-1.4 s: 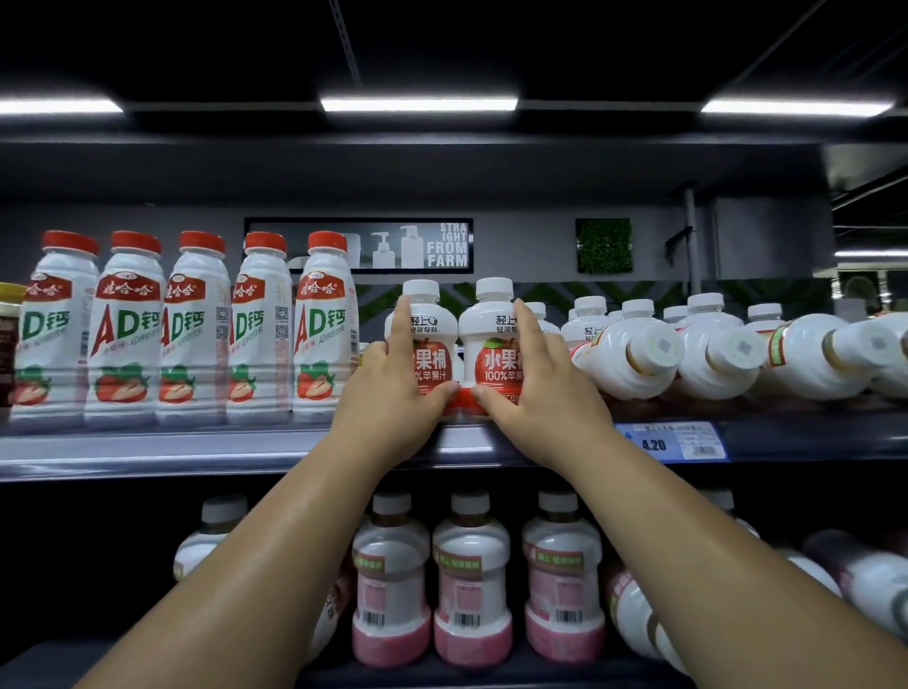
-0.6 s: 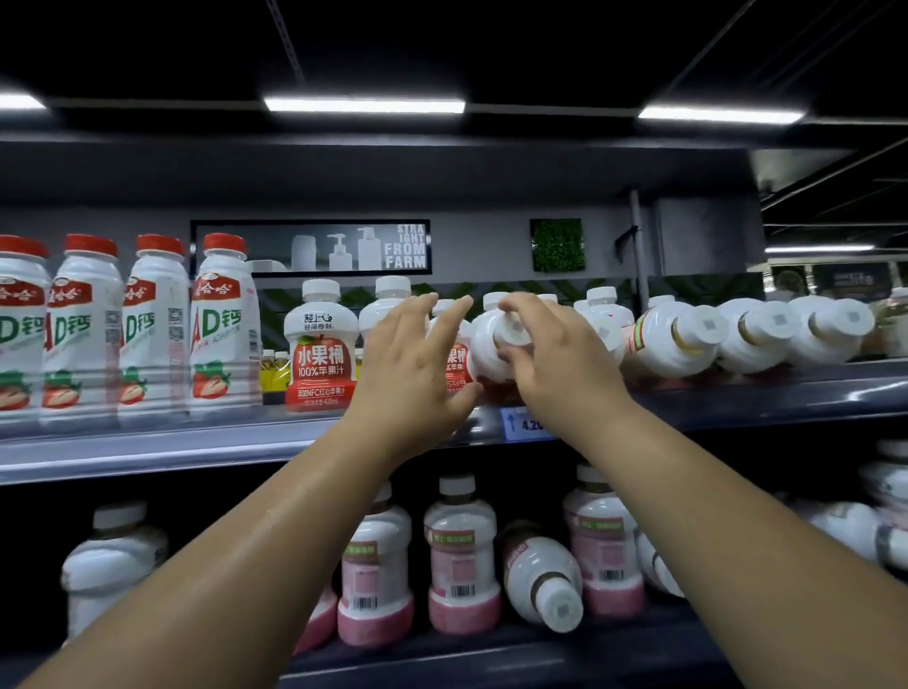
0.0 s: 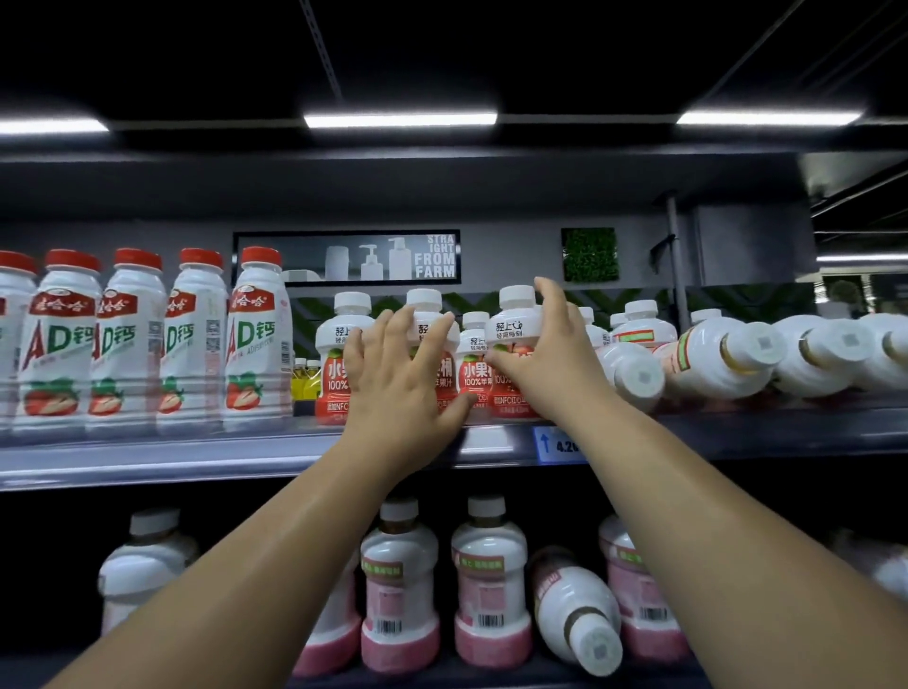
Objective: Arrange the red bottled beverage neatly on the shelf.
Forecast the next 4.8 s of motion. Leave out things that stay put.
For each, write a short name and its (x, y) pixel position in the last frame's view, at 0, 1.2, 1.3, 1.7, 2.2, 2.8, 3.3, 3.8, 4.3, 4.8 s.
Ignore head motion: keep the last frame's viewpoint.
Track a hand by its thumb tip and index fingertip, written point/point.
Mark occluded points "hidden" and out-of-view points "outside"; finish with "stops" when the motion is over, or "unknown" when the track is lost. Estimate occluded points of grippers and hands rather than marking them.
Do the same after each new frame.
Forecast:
red-label white juice bottle: (516, 351) (498, 336) stops
red-label white juice bottle: (629, 375) (607, 379) (608, 376) (585, 347) (572, 348) (571, 349) (597, 344) stops
red-label white juice bottle: (721, 358) (721, 358) (721, 358) (721, 358) (721, 358) (721, 358) (728, 359) (723, 349) (654, 348) (659, 357)
red-label white juice bottle: (816, 355) (816, 355) (816, 355) (816, 355) (816, 355) (816, 355) (816, 355) (818, 348) (732, 342) (707, 346)
left hand: (471, 390)/(444, 313) (581, 419)/(569, 342) (575, 416)/(565, 338) (559, 392)/(538, 323) (555, 390)/(528, 315) (555, 397)/(524, 317) (694, 394)/(671, 306) (759, 341)/(741, 299) (679, 276)/(652, 282) (679, 331)/(651, 307)
right hand: (486, 351)/(535, 280) (638, 404)/(621, 343) (643, 401)/(626, 342) (577, 273)/(600, 262) (548, 378)/(614, 283) (566, 384)/(598, 299) (762, 346)/(770, 281) (826, 344)/(819, 299) (735, 286)/(731, 269) (698, 359)/(704, 298)

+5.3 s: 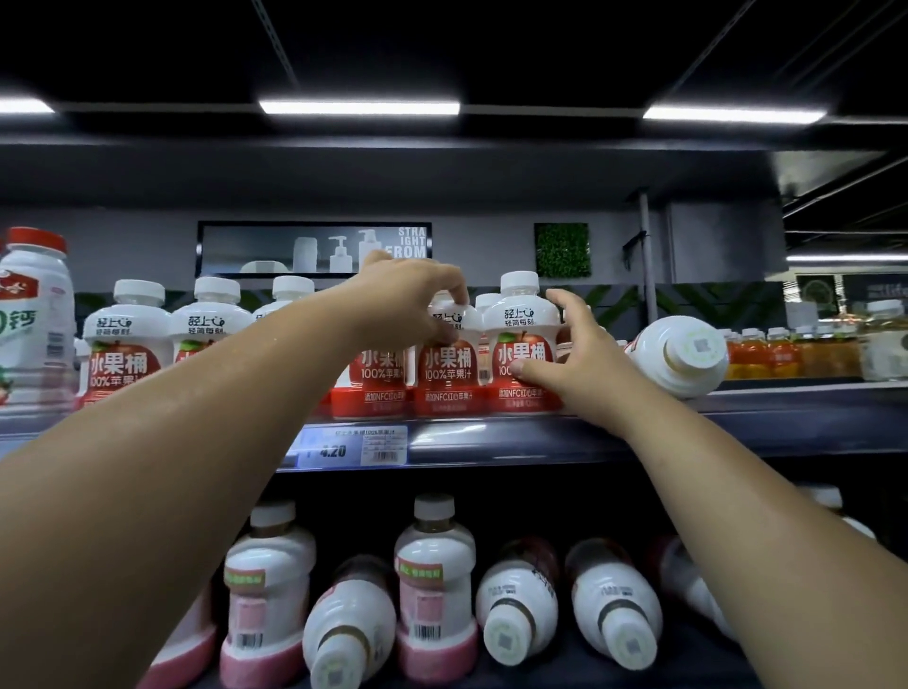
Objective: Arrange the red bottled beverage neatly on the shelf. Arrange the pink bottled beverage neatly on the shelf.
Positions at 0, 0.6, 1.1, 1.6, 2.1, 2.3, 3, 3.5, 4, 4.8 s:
red-label white juice bottle: (448, 355) (500, 357) stops
red-label white juice bottle: (521, 342) (553, 327) stops
red-label white juice bottle: (677, 357) (677, 357) (682, 348) (624, 338) (601, 338) (600, 340) hidden hidden hidden hidden
pink-label white juice bottle: (695, 585) (695, 585) (695, 585) (695, 585) (695, 585) (695, 585) (695, 585) (772, 603) (746, 597) (731, 563)
left hand: (464, 328)/(463, 300) (565, 348)/(567, 277) (600, 391)/(586, 325) (586, 377)/(555, 299) (578, 379)/(548, 313) (577, 383)/(551, 318) (735, 603)/(714, 508) (824, 642)/(793, 554) (806, 643)/(767, 567) (790, 622)/(692, 523)
right hand: (511, 364)/(539, 291) (563, 348)/(566, 279) (668, 361)/(681, 292) (609, 350)/(617, 298) (587, 364)/(620, 297) (588, 367)/(632, 293) (820, 561)/(816, 529) (881, 621)/(884, 552) (812, 617)/(823, 507) (828, 618)/(816, 528)

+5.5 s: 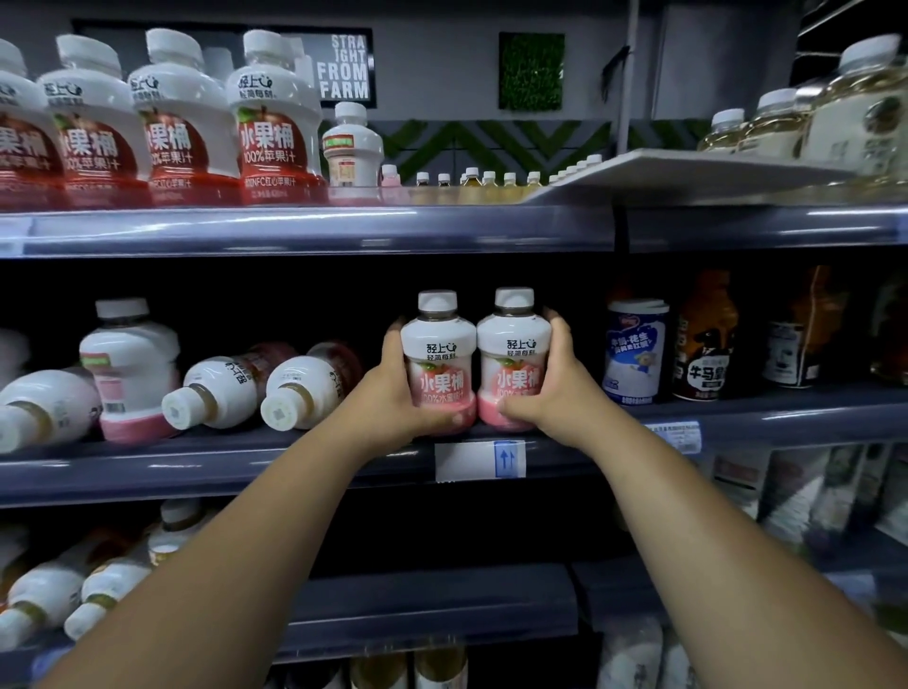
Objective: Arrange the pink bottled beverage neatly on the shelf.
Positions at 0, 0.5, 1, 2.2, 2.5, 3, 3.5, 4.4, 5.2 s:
pink-label white juice bottle: (438, 361) (443, 364) (388, 354) (388, 354) (430, 359) (455, 359) stops
pink-label white juice bottle: (305, 389) (305, 389) (289, 391) (295, 365) (319, 363) (251, 363) (108, 378) stops
pink-label white juice bottle: (224, 389) (224, 389) (226, 388) (143, 390) (143, 390) (143, 390) (132, 402) (161, 372) (189, 370)
pink-label white juice bottle: (129, 371) (129, 371) (129, 371) (129, 371) (129, 371) (129, 371) (116, 367) (124, 364) (155, 370)
left hand: (473, 418)/(421, 324) (451, 412)/(395, 295) (235, 434)/(227, 360) (361, 405)/(309, 331) (392, 407)/(360, 338) (300, 403)/(278, 315) (133, 421)/(103, 344) (167, 401)/(80, 311) (185, 410)/(146, 348)
right hand: (493, 407)/(537, 308) (474, 403)/(520, 298) (279, 442)/(286, 372) (345, 398)/(360, 326) (419, 410)/(441, 332) (312, 408)/(320, 334) (174, 436)/(184, 368) (193, 410)/(264, 323) (197, 419)/(288, 315)

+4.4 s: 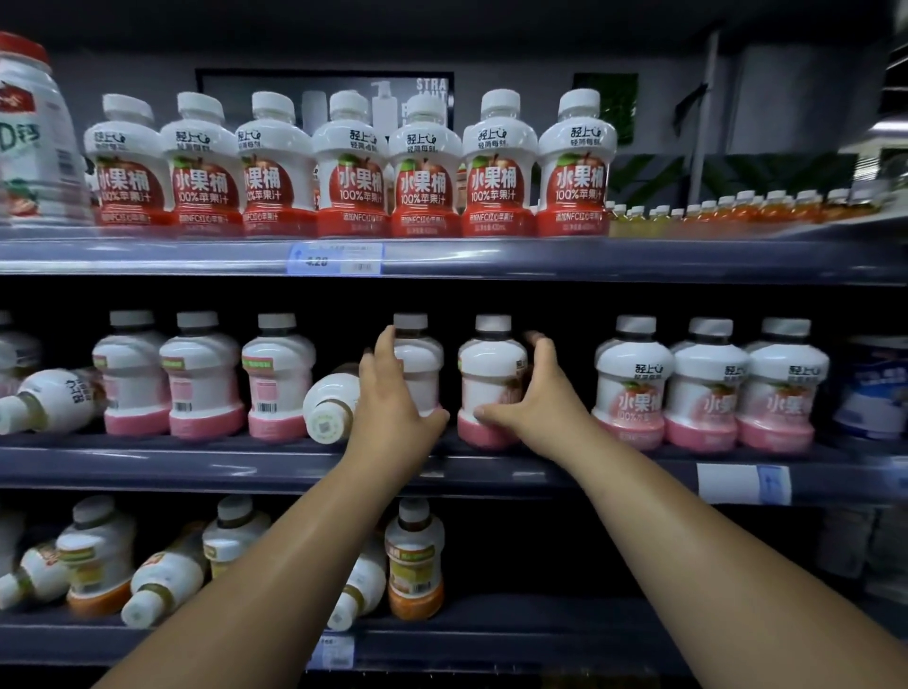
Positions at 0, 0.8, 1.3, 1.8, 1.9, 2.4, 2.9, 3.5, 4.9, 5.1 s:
pink-label white juice bottle: (491, 381) (512, 381) (517, 382) (550, 381) (551, 381) (563, 382) (544, 381) (643, 386) stops
pink-label white juice bottle: (413, 372) (433, 379) (446, 380) (480, 379) (481, 378) (494, 381) (475, 380) (571, 383) stops
pink-label white juice bottle: (333, 406) (333, 406) (333, 406) (333, 406) (333, 406) (333, 406) (333, 406) (333, 406) (360, 378) (371, 379)
left hand: (448, 408)/(392, 324) (470, 417)/(417, 359) (482, 428)/(438, 377) (508, 440)/(473, 382) (512, 442)/(476, 385) (522, 435)/(479, 381) (528, 439)/(482, 379) (338, 423)/(316, 340) (314, 412)/(254, 333) (317, 419)/(282, 337)
right hand: (473, 417)/(518, 341) (477, 426)/(546, 335) (485, 428)/(555, 337) (523, 425)/(597, 341) (518, 421)/(600, 340) (542, 403)/(621, 331) (564, 407)/(608, 344) (363, 429)/(381, 353) (324, 412)/(398, 342) (343, 412)/(409, 338)

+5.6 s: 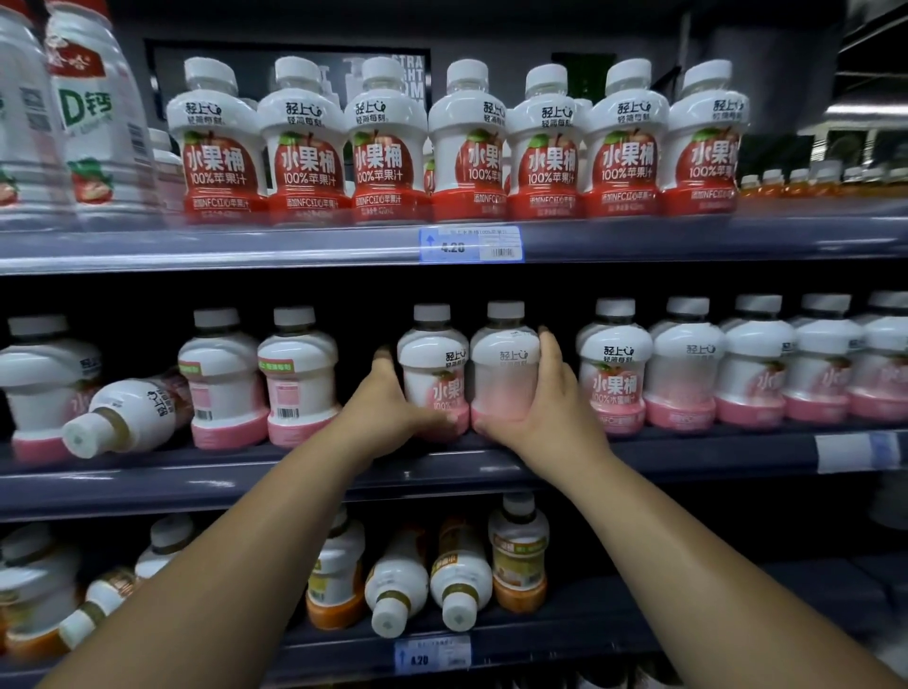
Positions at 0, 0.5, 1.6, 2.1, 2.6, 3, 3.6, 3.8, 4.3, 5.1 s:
pink-label white juice bottle: (505, 369) (534, 368) hidden hidden hidden hidden (516, 372) stops
pink-label white juice bottle: (433, 371) (462, 371) (662, 370) stops
pink-label white juice bottle: (298, 376) (298, 376) (298, 376) (308, 377) (303, 379) (312, 375) (319, 378) (329, 377) (357, 376) (361, 380)
pink-label white juice bottle: (221, 378) (221, 378) (221, 378) (222, 378) (250, 373) (252, 380) (265, 378) (285, 376) (291, 375) (324, 374)
left hand: (462, 424)/(410, 362) (472, 426)/(447, 372) (277, 450)/(254, 381) (243, 427)/(181, 339) (284, 406)/(203, 341) (261, 421)/(226, 371) (259, 430)/(256, 388) (275, 431)/(281, 391) (304, 439)/(295, 393) (338, 434)/(331, 395)
right hand: (474, 421)/(542, 327) (522, 422)/(578, 335) (311, 438)/(332, 366) (259, 420)/(355, 333) (269, 427)/(361, 333) (282, 433)/(361, 347) (298, 429)/(372, 333) (335, 423)/(396, 324) (341, 414)/(429, 332) (386, 427)/(433, 340)

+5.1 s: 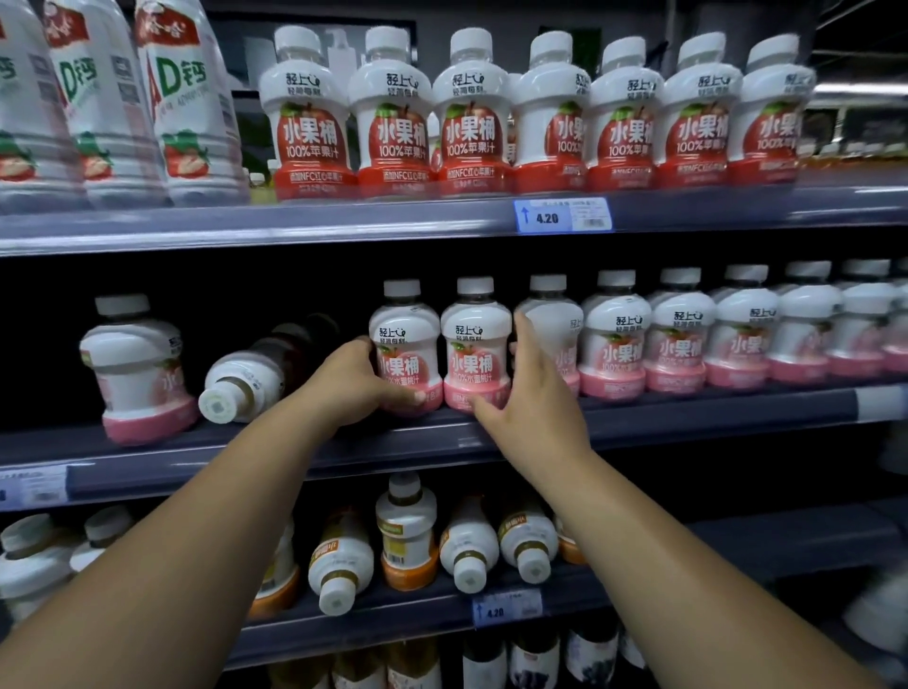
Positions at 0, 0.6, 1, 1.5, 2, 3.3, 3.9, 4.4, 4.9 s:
pink-label white juice bottle: (549, 334) (548, 331) (548, 339) (549, 340) (552, 333) (571, 339) stops
pink-label white juice bottle: (404, 347) (409, 347) (408, 347) (408, 348) (410, 348) (467, 347) stops
pink-label white juice bottle: (248, 382) (248, 382) (248, 382) (248, 382) (248, 382) (281, 354) (318, 357) (341, 352) (354, 353)
pink-label white juice bottle: (136, 369) (136, 369) (136, 369) (136, 369) (136, 369) (137, 366) (194, 367) (238, 361) (264, 358)
left hand: (422, 403)/(409, 367) (430, 403)/(410, 360) (437, 403)/(410, 359) (445, 401)/(405, 360) (443, 403)/(393, 345) (181, 403)/(95, 331) (212, 412)/(186, 354) (248, 407)/(217, 360) (266, 416)/(256, 366)
right hand: (473, 394)/(521, 309) (489, 366)/(544, 332) (524, 376)/(592, 312) (525, 378)/(606, 315) (492, 398)/(541, 342) (203, 326)/(240, 311) (265, 394)/(319, 346) (276, 397)/(356, 323) (307, 402)/(357, 327)

